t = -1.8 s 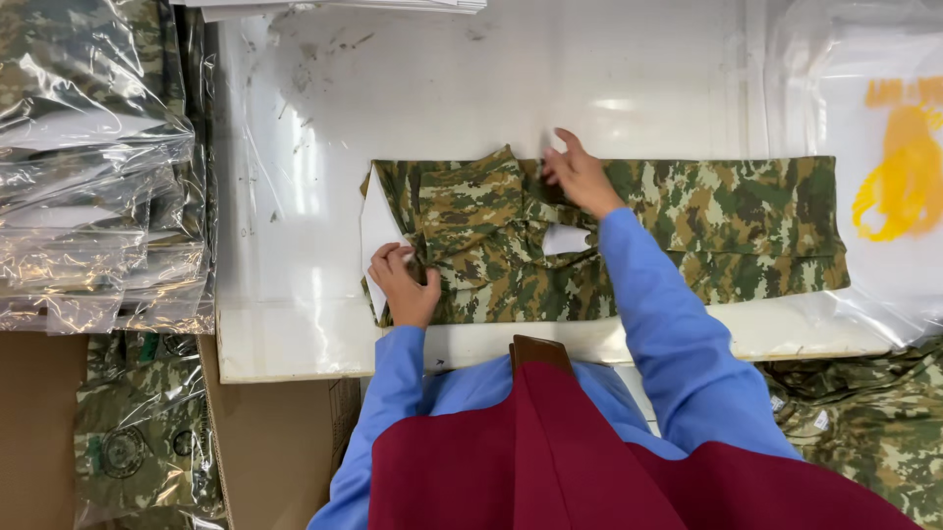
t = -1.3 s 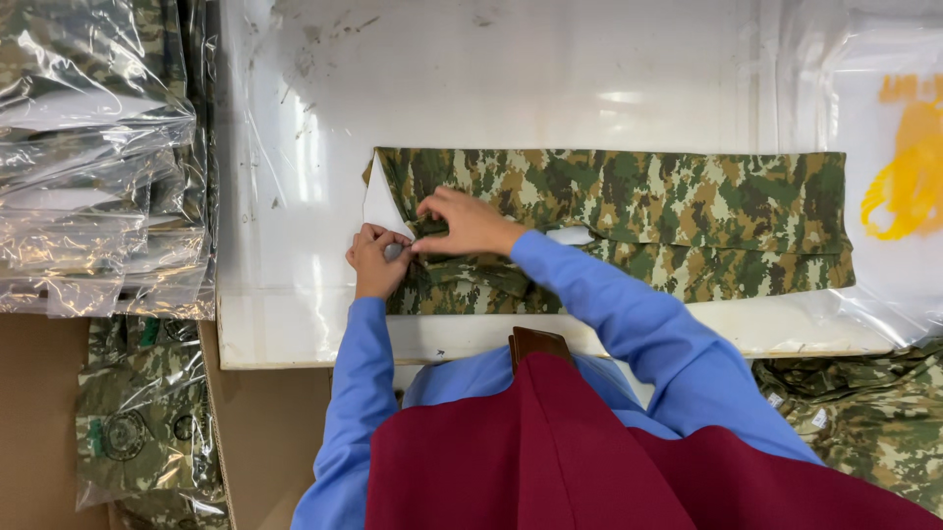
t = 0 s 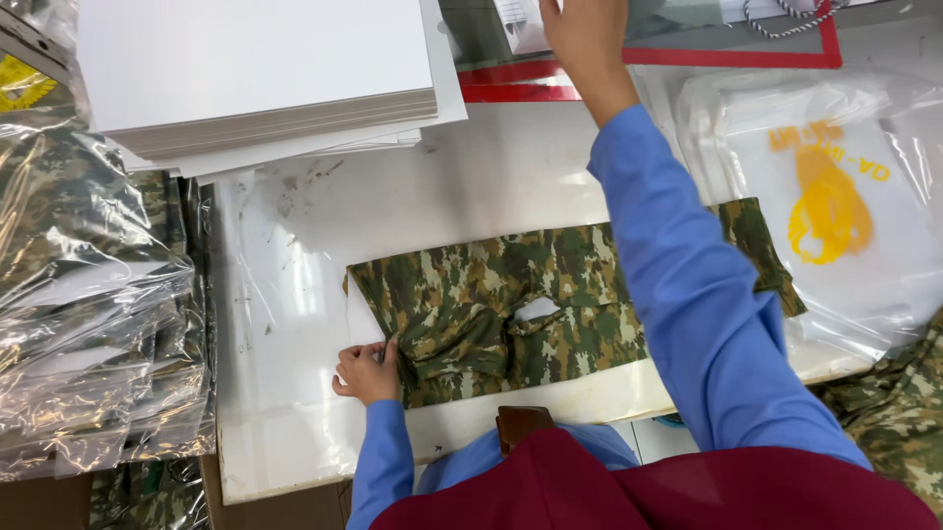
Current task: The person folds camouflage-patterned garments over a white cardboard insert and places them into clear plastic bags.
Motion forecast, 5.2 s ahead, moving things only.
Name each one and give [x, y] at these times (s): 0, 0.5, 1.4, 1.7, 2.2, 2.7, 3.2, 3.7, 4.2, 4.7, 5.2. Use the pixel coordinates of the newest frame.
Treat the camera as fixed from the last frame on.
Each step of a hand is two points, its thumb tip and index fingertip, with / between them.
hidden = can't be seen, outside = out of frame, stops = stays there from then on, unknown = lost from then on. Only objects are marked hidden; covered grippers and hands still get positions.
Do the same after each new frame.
camouflage shirt: [575, 302] [557, 297] [553, 298] [559, 301] [562, 301] [509, 306] [436, 317] [414, 297] [469, 230] [486, 249] [483, 257]
white cardboard insert: [362, 317] [356, 318] [350, 319] [351, 315] [350, 311] [306, 322] [306, 328] [411, 323] [520, 318] hidden hidden
clear plastic bag with yellow emblem: [825, 228] [825, 228] [825, 228] [825, 228] [825, 228] [825, 228] [825, 228] [825, 228] [825, 228] [825, 228] [777, 250]
small clear plastic clip: hidden hidden [380, 340] [383, 345] [358, 341] [333, 337] [333, 337] hidden hidden hidden hidden
left hand: [394, 348]/[385, 356] [389, 349]/[382, 354] [389, 353]/[382, 357] [387, 353]/[380, 355] [387, 350]/[378, 355] [333, 350]/[318, 356] [334, 355]/[304, 368] [382, 384]/[358, 376] [438, 316]/[424, 316] [437, 344]/[431, 348] [433, 375]/[414, 359]

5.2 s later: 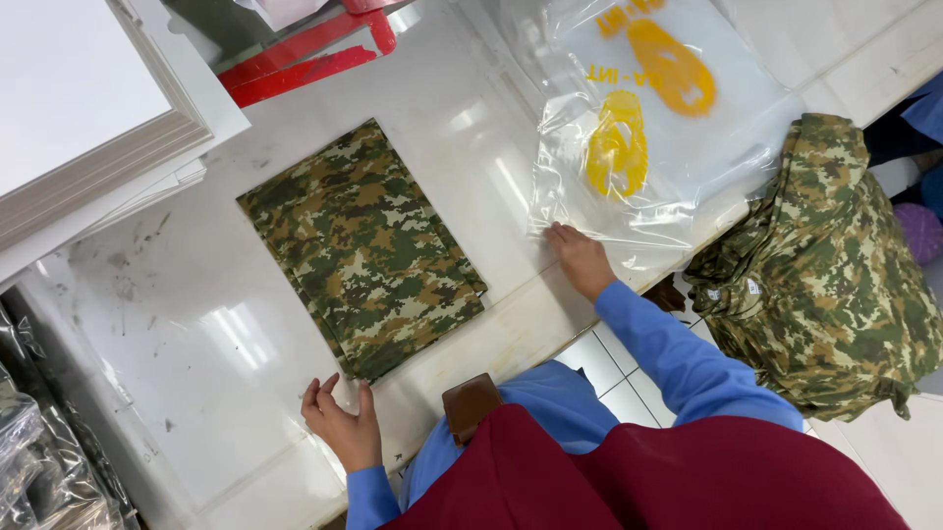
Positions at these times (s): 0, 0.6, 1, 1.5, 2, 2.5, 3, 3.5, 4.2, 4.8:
clear plastic bag with yellow emblem: [619, 147] [385, 243] [361, 279] [356, 269] [340, 278] [242, 277] [257, 192] [275, 133] [241, 189] [238, 211]
left hand: [364, 392]/[339, 385] [374, 356]/[379, 347] [402, 371]/[394, 360] [415, 375]/[402, 394] [347, 381]/[336, 359] [283, 357]/[276, 354] [270, 300]/[236, 289] [231, 208]/[208, 187] [248, 264]/[236, 254] [312, 326]/[269, 330]
right hand: [566, 252]/[549, 232] [401, 370]/[382, 356] [399, 378]/[398, 373] [413, 326]/[411, 334] [423, 344]/[394, 353] [422, 233]/[408, 228] [397, 197]/[386, 163] [352, 125]/[351, 112] [372, 170]/[372, 151] [379, 187]/[385, 162]

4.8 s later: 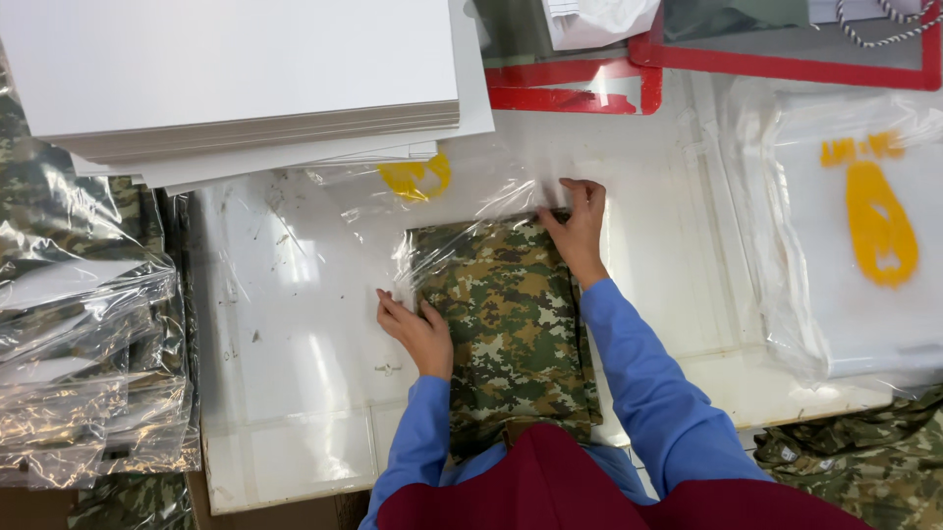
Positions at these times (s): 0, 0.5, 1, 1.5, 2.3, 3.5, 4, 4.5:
camouflage shirt: [504, 327] [502, 328] [495, 328] [495, 324] [492, 331] outside outside hidden
clear plastic bag with yellow emblem: [442, 199] [430, 193] [443, 189] [467, 196] [489, 298] outside outside hidden
left hand: [419, 309]/[382, 295] [516, 193]/[517, 182] [495, 250]/[510, 225] [395, 298]/[396, 265] [424, 364]/[407, 347] outside outside unknown
right hand: [543, 212]/[561, 192] [542, 229]/[554, 210] [549, 230]/[545, 227] [558, 265]/[558, 268] [561, 323]/[576, 288] [608, 450]/[569, 423] outside unknown

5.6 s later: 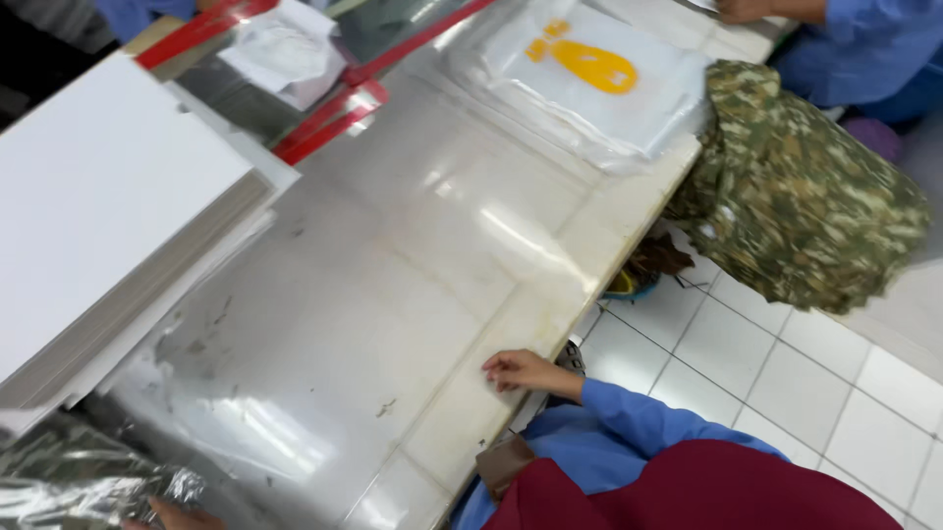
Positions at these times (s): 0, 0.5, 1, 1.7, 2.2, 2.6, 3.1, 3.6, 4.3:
camouflage shirt: [74, 478] hidden hidden [130, 474] [130, 474] [130, 474] [124, 467] outside outside
clear plastic bag with yellow emblem: [81, 478] hidden hidden [132, 474] [132, 474] [132, 474] [124, 467] outside outside
camouflage shirt: [810, 191] [862, 154] [893, 111] [929, 1] [674, 332] [429, 237] [431, 293] [424, 286] [428, 295]
left hand: [154, 518]/[124, 506] [507, 336]/[482, 307] [578, 288]/[553, 257] [763, 186]/[757, 176] [465, 474]/[428, 431] [335, 444]/[304, 408] [218, 468]/[233, 492] outside [240, 461]/[205, 452]
right hand: [489, 384]/[480, 377] [704, 201]/[711, 189] [849, 156]/[842, 160] [787, 200]/[789, 177] [741, 265]/[714, 276] unknown

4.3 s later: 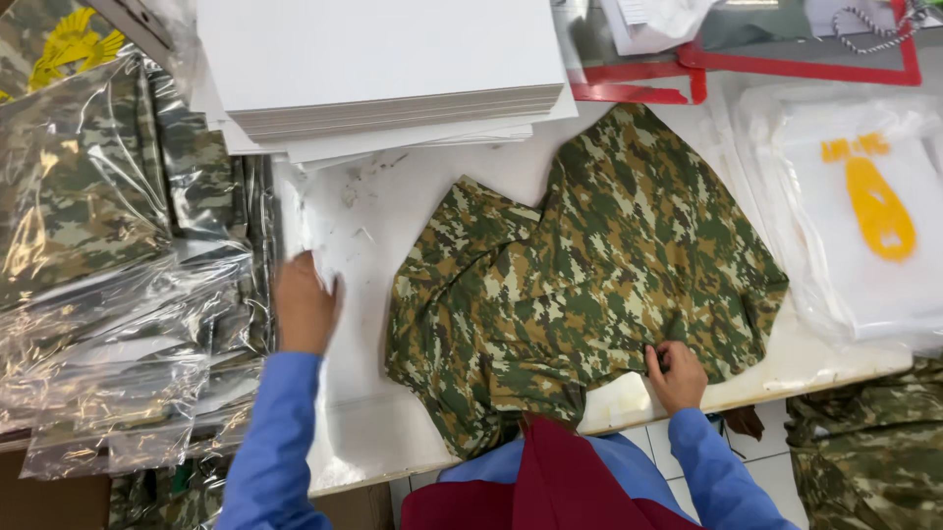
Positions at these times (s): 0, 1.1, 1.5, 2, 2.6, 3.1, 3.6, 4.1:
camouflage shirt: [582, 287] [601, 306] [597, 241] [589, 238] [596, 274] [581, 304] [572, 297] [566, 293]
left hand: [344, 292]/[328, 265] [478, 264]/[440, 236] [481, 178]/[416, 159] [523, 334]/[518, 296] [433, 399]/[411, 412] [380, 487]/[346, 513] [613, 394]/[609, 375] [648, 395]/[644, 388]
right hand: [648, 349]/[659, 357] [673, 237]/[680, 210] [661, 172]/[679, 142] [661, 270]/[659, 242] [694, 318]/[692, 286] [539, 114]/[516, 56] [555, 35]/[530, 53] [601, 83]/[571, 93]

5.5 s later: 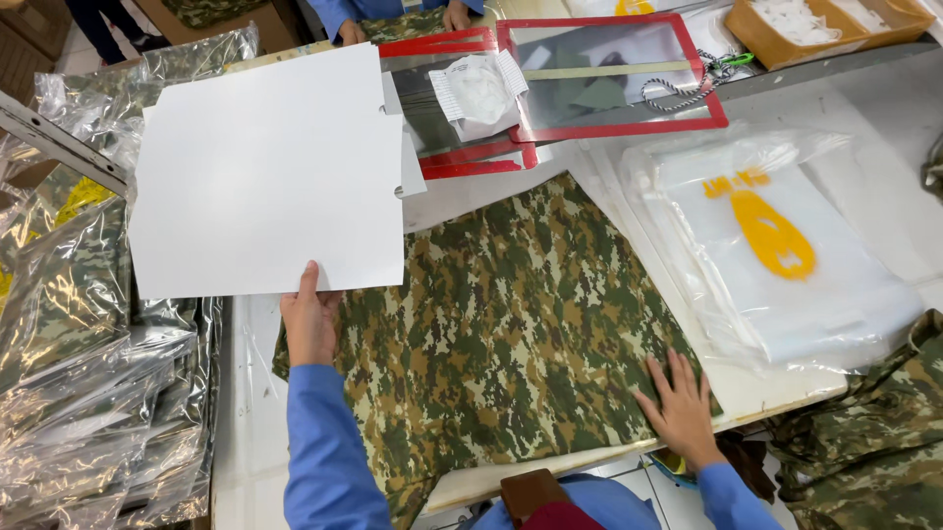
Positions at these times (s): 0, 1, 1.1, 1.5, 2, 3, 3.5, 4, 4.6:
camouflage shirt: [501, 339] [499, 340] [497, 338] [497, 338] [489, 336] [486, 320] [488, 348] [492, 347] [490, 385]
white cardboard insert: [268, 199] [363, 382] [364, 381] [362, 387] [344, 397] [389, 308] [390, 315] [394, 306] [394, 306]
left hand: [312, 267]/[310, 271] [407, 524]/[333, 524] [392, 521]/outside [380, 522]/outside [371, 529]/[382, 529] [329, 355]/[337, 356] [341, 383]/[340, 381] [326, 329]/[306, 299] [325, 415]/[327, 414]
right hand: [629, 391]/[650, 355] [447, 364]/[464, 345] [447, 367]/[469, 346] [453, 378]/[476, 359] [447, 384]/[479, 369] [656, 305]/[648, 293] [642, 317]/[664, 313] [594, 227]/[603, 208] [666, 322]/[648, 319]

